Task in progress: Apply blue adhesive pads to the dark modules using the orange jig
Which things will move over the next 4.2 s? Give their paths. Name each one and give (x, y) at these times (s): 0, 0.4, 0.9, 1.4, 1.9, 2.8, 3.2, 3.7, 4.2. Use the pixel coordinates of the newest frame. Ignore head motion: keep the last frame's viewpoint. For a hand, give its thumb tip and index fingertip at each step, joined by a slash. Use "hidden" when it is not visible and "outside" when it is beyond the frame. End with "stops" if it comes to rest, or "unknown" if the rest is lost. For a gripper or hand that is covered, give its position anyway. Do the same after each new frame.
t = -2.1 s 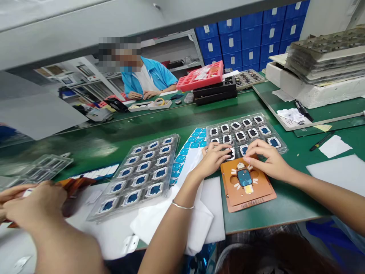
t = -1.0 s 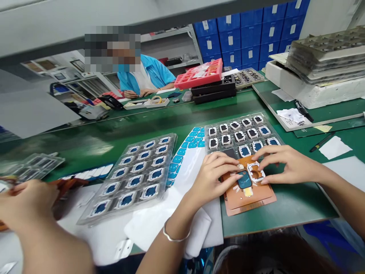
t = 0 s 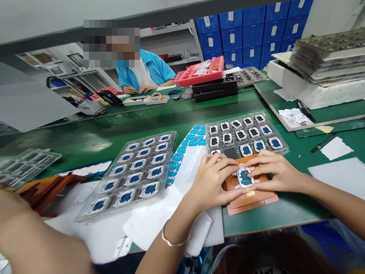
dark module with white frame: (245, 177) (246, 176) (229, 152) (232, 154) stops
dark module with white frame: (254, 132) (254, 132) (254, 132) (254, 132) (254, 132) (254, 132) (254, 133) (249, 148) (253, 171)
blue adhesive pad: (245, 178) (246, 176) (229, 152) stops
blue adhesive pad: hidden hidden hidden hidden (221, 137) (246, 180) stops
white pad backing sheet: (190, 162) (190, 162) (195, 161) (194, 148) (204, 148) (189, 160) stops
left hand: (248, 191)/(243, 171) (248, 189)/(243, 166) (204, 152)/(187, 143) (196, 146)/(188, 138) (218, 152)/(219, 137) (228, 164)/(230, 163) (249, 198)/(250, 185) (249, 199)/(249, 184) (249, 203)/(249, 186)
right hand: (250, 186)/(247, 180) (251, 186)/(249, 176) (232, 155)/(233, 154) (234, 146)/(231, 145) (232, 146)/(228, 149) (255, 168)/(245, 176) (254, 139)/(251, 139) (254, 146)/(252, 138) (258, 182)/(259, 179)

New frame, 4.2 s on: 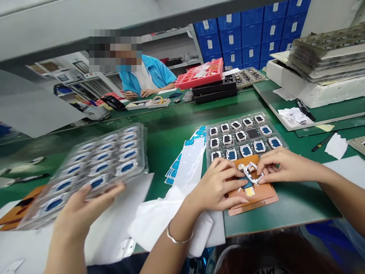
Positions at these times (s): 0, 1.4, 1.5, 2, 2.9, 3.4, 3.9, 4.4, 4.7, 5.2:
dark module with white frame: (253, 172) (245, 178) (245, 178) (257, 134) stops
blue adhesive pad: (246, 182) (245, 179) (245, 178) (257, 134) stops
blue adhesive pad: hidden (189, 142) (189, 142) (189, 143) (240, 140) (247, 149) (249, 157) (245, 176) (246, 180) (246, 180)
white pad backing sheet: (190, 162) (190, 162) (190, 162) (194, 162) (202, 158) (222, 154) (210, 160) (162, 211) hidden hidden
left hand: (249, 203)/(249, 186) (250, 192)/(243, 173) (251, 192)/(243, 170) (202, 152)/(187, 149) (214, 151)/(224, 143) (233, 161)/(233, 145) (231, 157)/(238, 145) (182, 195)/(176, 164) unknown
right hand: (258, 183)/(259, 179) (250, 188)/(250, 181) (250, 188)/(249, 179) (256, 138)/(259, 136) (249, 156)/(247, 145) (251, 159)/(247, 155) (253, 159)/(246, 160) (247, 173)/(240, 170) (246, 174)/(241, 175) (245, 167)/(242, 164)

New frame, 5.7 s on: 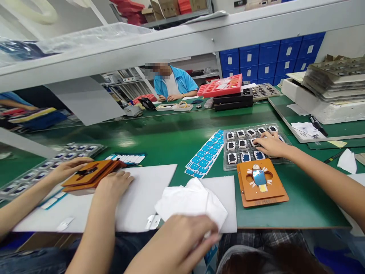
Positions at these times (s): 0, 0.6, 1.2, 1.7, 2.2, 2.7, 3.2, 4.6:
dark module with white frame: (255, 142) (264, 163) (265, 167) (258, 174) (258, 174) (257, 143) stops
dark module with white frame: (273, 129) (273, 129) (273, 129) (273, 129) (273, 129) (273, 129) (272, 130) (267, 163)
blue adhesive pad: (259, 177) (259, 177) (259, 177) (259, 177) (258, 174) (257, 142) stops
left hand: (191, 192)/(186, 194) (262, 200)/(260, 181) (258, 206)/(261, 180) (263, 191)/(255, 167) (262, 188)/(256, 172) (215, 152)/(208, 146) (212, 153)/(208, 151) (251, 171)/(257, 175)
right hand: (257, 147)/(255, 146) (271, 163)/(263, 160) (272, 173)/(268, 169) (263, 184)/(262, 177) (262, 185)/(262, 178) (257, 146)/(259, 145) (269, 132)/(269, 132) (272, 165)/(269, 166)

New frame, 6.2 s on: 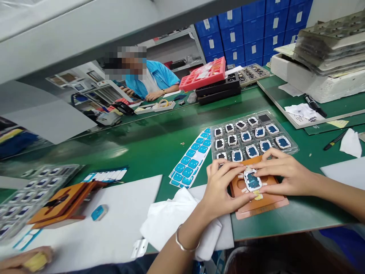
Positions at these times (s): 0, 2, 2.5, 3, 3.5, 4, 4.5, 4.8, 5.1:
dark module with white frame: (252, 180) hidden (268, 119) (263, 115) (266, 119) stops
dark module with white frame: (253, 122) (253, 122) (253, 122) (253, 122) (253, 122) (254, 121) (255, 143) (259, 173) (261, 173)
blue adhesive pad: (253, 180) hidden (269, 118) (263, 115) (263, 116) (264, 118) stops
blue adhesive pad: hidden hidden hidden (197, 150) (255, 185) stops
left hand: (257, 196)/(249, 170) (207, 161)/(193, 161) (199, 166)/(195, 162) (199, 156)/(202, 152) (247, 189)/(257, 191) (254, 200)/(258, 192) (255, 198)/(257, 186) stops

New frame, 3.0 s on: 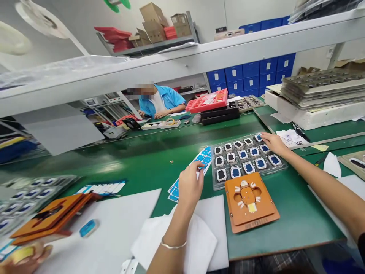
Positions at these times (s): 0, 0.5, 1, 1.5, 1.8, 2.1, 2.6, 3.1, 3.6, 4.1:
dark module with white frame: (248, 141) (248, 141) (251, 143) (251, 160) (254, 186) (255, 186) (247, 194) (247, 195) (251, 181) (251, 178)
blue adhesive pad: (200, 166) (250, 198) (250, 196) (250, 198) (250, 198) (250, 198) (250, 198) (248, 196) (253, 181) (252, 177)
left hand: (201, 172)/(204, 169) (243, 202)/(252, 204) (249, 213)/(253, 205) (250, 211)/(253, 201) (249, 211)/(253, 202) (249, 210)/(252, 202) (246, 203)/(242, 188) (252, 211)/(246, 191) (225, 178)/(221, 168) (196, 189)/(187, 184)
right hand: (263, 140)/(258, 139) (261, 145)/(260, 146) (249, 147)/(247, 145) (253, 157)/(248, 154) (259, 187)/(253, 189) (260, 192)/(253, 183) (255, 201)/(249, 192) (253, 204)/(248, 197) (257, 187)/(255, 181) (258, 181)/(257, 174)

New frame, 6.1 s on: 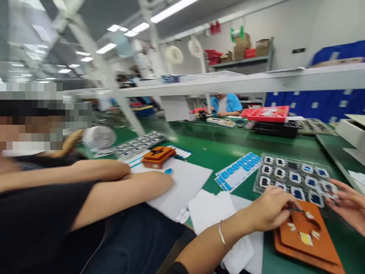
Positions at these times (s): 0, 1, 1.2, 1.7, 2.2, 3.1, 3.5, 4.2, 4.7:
dark module with white frame: (328, 189) (333, 220) (336, 230) (326, 218) (314, 216) (315, 218) (319, 223) (327, 220) (348, 201)
blue adhesive pad: (294, 207) (308, 220) (307, 219) (309, 220) (309, 220) (310, 219) (313, 224) (321, 221) (341, 201)
left hand: (288, 210)/(299, 209) (302, 239)/(306, 226) (303, 241)/(303, 220) (301, 239)/(305, 230) (302, 234)/(301, 214) (308, 244)/(309, 206) (310, 247)/(313, 210) (305, 234)/(316, 232) (298, 218)/(304, 213)
right hand: (334, 189)/(325, 182) (323, 219)/(328, 221) (322, 224)/(326, 224) (319, 216)/(320, 212) (313, 231)/(306, 219) (309, 234)/(307, 216) (312, 245)/(306, 212) (326, 244)/(309, 212) (348, 207)/(319, 197)

